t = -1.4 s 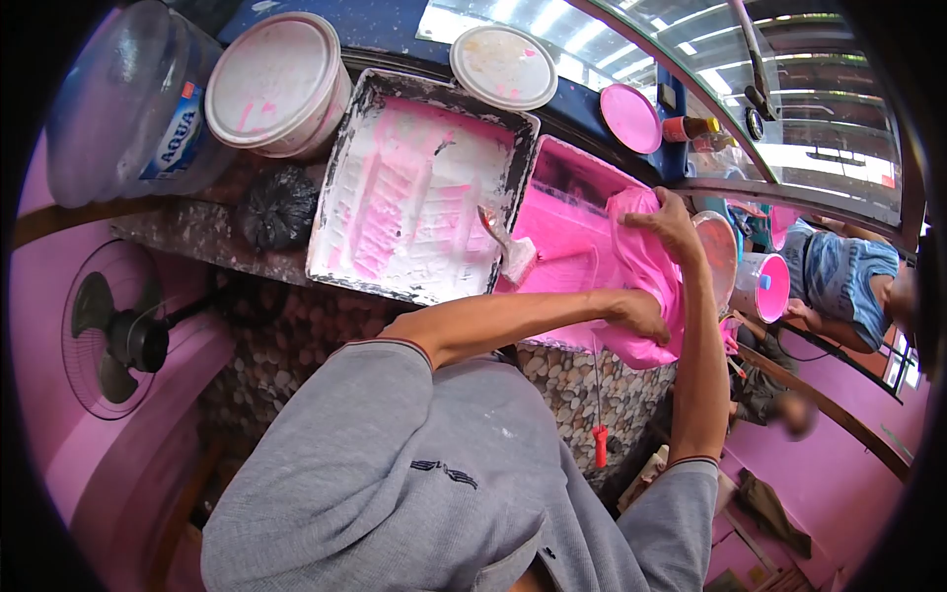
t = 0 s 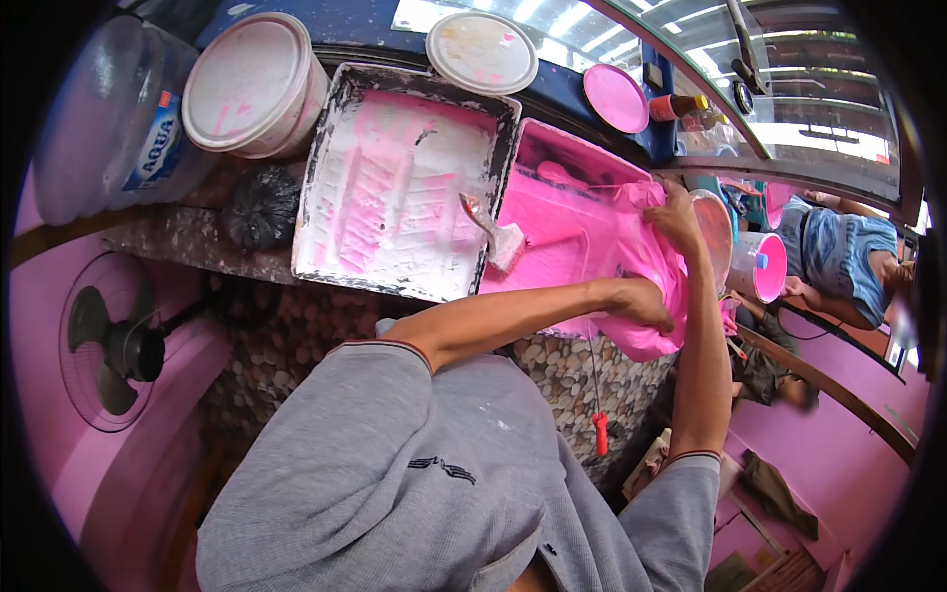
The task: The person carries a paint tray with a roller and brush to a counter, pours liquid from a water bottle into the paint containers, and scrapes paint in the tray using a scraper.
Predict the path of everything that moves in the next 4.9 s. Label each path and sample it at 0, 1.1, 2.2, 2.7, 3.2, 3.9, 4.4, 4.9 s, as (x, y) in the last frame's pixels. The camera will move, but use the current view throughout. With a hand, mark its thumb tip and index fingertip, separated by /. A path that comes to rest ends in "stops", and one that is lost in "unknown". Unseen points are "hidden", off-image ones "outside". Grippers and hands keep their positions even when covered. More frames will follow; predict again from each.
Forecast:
pink paint-soaked plastic bag: (645, 263) (616, 241) (648, 266) (641, 260) (636, 265) (639, 263) (628, 243) (627, 248)
left hand: (669, 334)/(646, 323) (645, 313)/(632, 312) (666, 328)/(650, 329) (665, 323)/(648, 327) (640, 328)/(631, 325) (646, 332)/(630, 316) (646, 320)/(634, 304) (657, 325)/(647, 301)
right hand: (646, 212)/(648, 186) (611, 174)/(613, 153) (656, 206)/(656, 213) (648, 203)/(648, 207) (650, 208)/(646, 208) (648, 217)/(641, 212) (642, 191)/(634, 180) (611, 212)/(635, 200)

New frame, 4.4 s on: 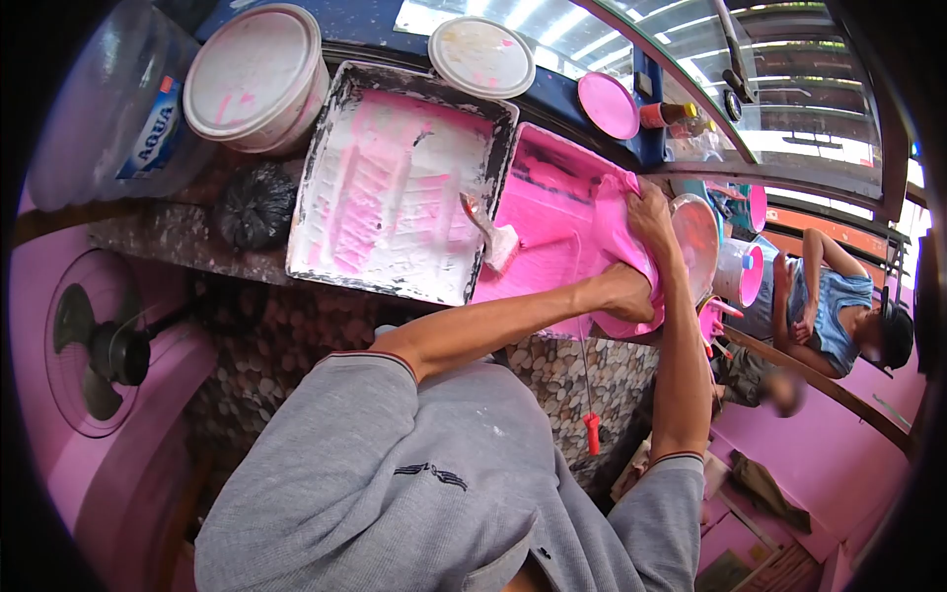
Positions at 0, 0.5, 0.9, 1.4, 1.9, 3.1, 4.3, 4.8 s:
pink paint-soaked plastic bag: (621, 244) (621, 248) (621, 249) (626, 253) (627, 259) (775, 293) (676, 256) (676, 256)
left hand: (642, 317)/(629, 302) (652, 321)/(642, 299) (647, 316)/(635, 295) (629, 317)/(605, 306) (593, 319)/(587, 293) (583, 291)/(578, 271) (380, 350)/(373, 358) (370, 360)/(368, 358)
right hand: (635, 194)/(627, 184) (607, 213)/(629, 202) (615, 205)/(626, 203) (632, 200)/(635, 204) (668, 240)/(662, 255) (811, 296)/(799, 308) (646, 386)/(639, 384) (601, 396)/(598, 397)

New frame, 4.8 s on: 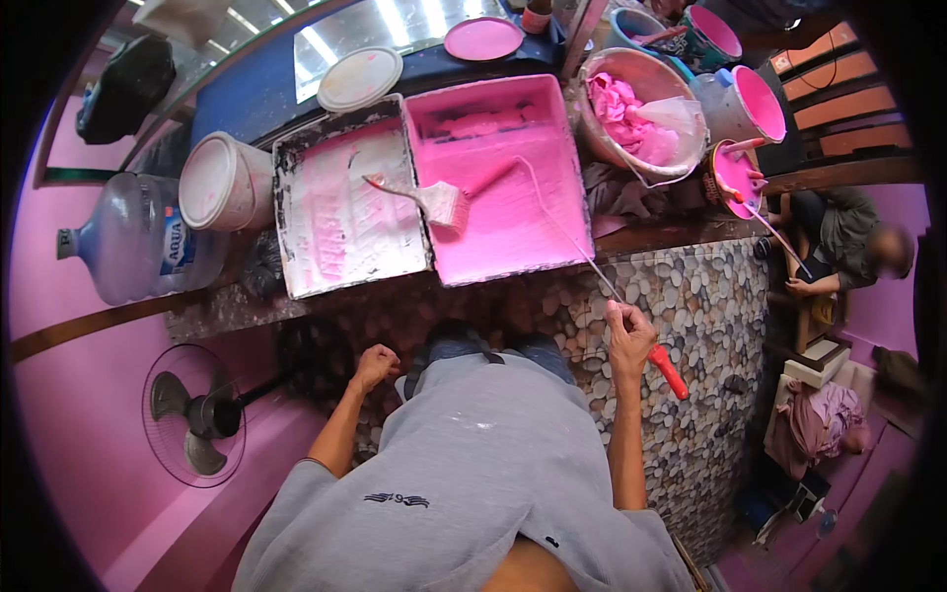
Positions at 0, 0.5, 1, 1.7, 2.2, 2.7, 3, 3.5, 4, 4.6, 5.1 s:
wide paint brush: (425, 198) (425, 198) (428, 200) (528, 231) (429, 221) (421, 228) stops
clear plastic water bottle: (707, 93) (707, 93) (707, 93) (707, 93) (707, 93) (719, 104) (773, 87) (801, 139) (608, 215) (529, 249) (529, 245)
blue bottle cap: (724, 77) (724, 77) (724, 77) (724, 77) (724, 77) (733, 79) (801, 60) (857, 97) (669, 169) (491, 218) (497, 209)
left hand: (395, 357)/(394, 356) (377, 218)/(364, 214) (394, 180)/(395, 181) (531, 227)/(527, 221) (398, 226)/(392, 228) (386, 235)/(374, 240) (445, 236)/(405, 232) (726, 187)/(713, 95) (577, 283)/(568, 207) (480, 239)/(493, 200) (496, 228)/(495, 193)
right hand: (612, 306)/(612, 310) (613, 314)/(633, 296) (618, 316)/(635, 299) (620, 276)/(628, 232) (755, 104)/(761, 101) (723, 79)/(737, 83) (789, 55)/(799, 60) (841, 88)/(847, 97) (546, 250)/(599, 188) (513, 270)/(536, 216) (520, 271)/(535, 217)

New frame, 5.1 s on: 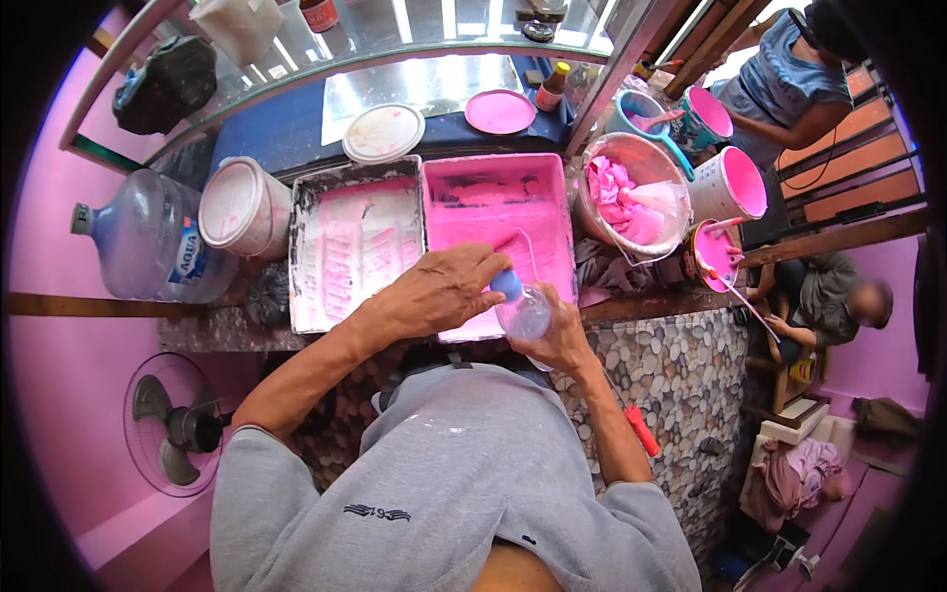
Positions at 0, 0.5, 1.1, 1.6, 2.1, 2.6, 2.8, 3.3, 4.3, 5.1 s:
clear plastic water bottle: (524, 312) (529, 310) (513, 322) (494, 306) (513, 291) (529, 269) (531, 266) (533, 266) (484, 283) (462, 322)
blue bottle cap: (506, 284) (515, 280) (475, 288) (449, 277) (416, 253) (376, 300) (373, 300) (370, 300) (403, 260) (414, 310)
left hand: (504, 299)/(506, 270) (522, 297)/(515, 267) (489, 300)/(481, 265) (465, 287)/(449, 265) (425, 251)/(410, 258) (383, 301)/(374, 298) (379, 303)/(370, 298) (376, 303)/(368, 297) (404, 269)/(406, 258) (419, 307)/(406, 310)
right hand: (515, 335)/(533, 289) (519, 334)/(535, 282) (497, 329)/(509, 293) (484, 327)/(495, 282) (497, 303)/(521, 270) (511, 268)/(539, 242) (514, 266)/(544, 244) (515, 264)/(548, 246) (467, 296)/(489, 259) (469, 343)/(468, 296)

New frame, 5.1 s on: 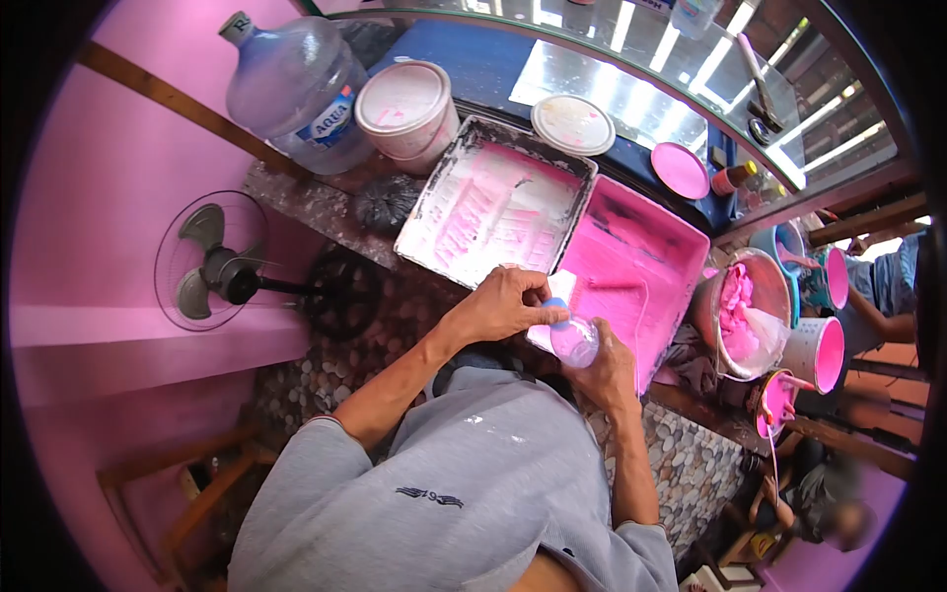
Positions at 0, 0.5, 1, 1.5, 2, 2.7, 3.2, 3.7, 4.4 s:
clear plastic water bottle: (573, 340) (557, 339) (541, 332) (703, 412) (834, 292) (759, 221) hidden hidden (773, 242)
blue bottle cap: (555, 311) (535, 313) (534, 280) (768, 407) (893, 304) hidden hidden hidden (796, 237)
left hand: (565, 312)/(544, 305) (536, 325)/(540, 301) (499, 282)/(527, 240) (496, 284)/(517, 252) (534, 303)/(546, 286) (476, 346)/(476, 324) (425, 369)/(423, 349) unknown
right hand: (570, 363)/(593, 322) (560, 366)/(577, 318) (518, 347)/(548, 294) (696, 396)/(734, 403) (856, 281)/(870, 304) (773, 222)/(803, 231) (720, 167)/(755, 157) unknown

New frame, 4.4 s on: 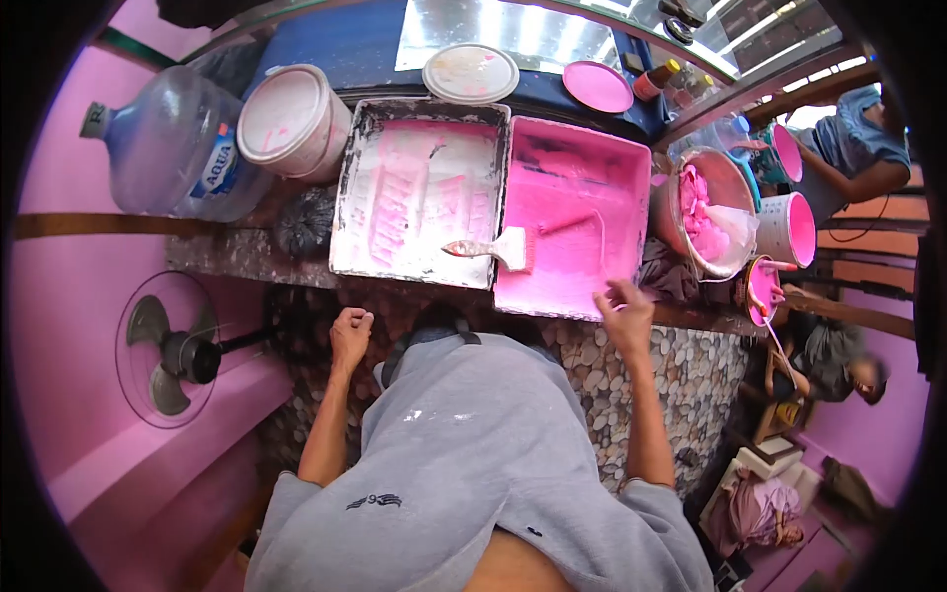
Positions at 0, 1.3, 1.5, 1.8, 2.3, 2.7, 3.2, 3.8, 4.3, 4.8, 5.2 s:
long paint roller with red handle: (602, 281) (619, 316) (619, 321) (621, 319) (617, 321) (613, 318) (613, 309) (621, 314) stops
left hand: (372, 318)/(365, 317) (362, 316)/(352, 314) (365, 318)/(358, 317) (367, 328)/(360, 325) (379, 324)/(372, 320) (383, 325)/(375, 320) (391, 328)/(382, 323) (385, 329)/(378, 333) (382, 333)/(376, 332) (382, 356)/(375, 351) (384, 346)/(382, 345)
right hand: (609, 292)/(618, 282) (620, 420)/(633, 410) (626, 419)/(641, 408) (632, 421)/(647, 413) (627, 423)/(646, 413) (642, 424)/(650, 412) (655, 399)/(662, 385) (720, 370)/(726, 371) (797, 315)/(797, 315) (783, 314)/(783, 315) (774, 318)/(776, 315)

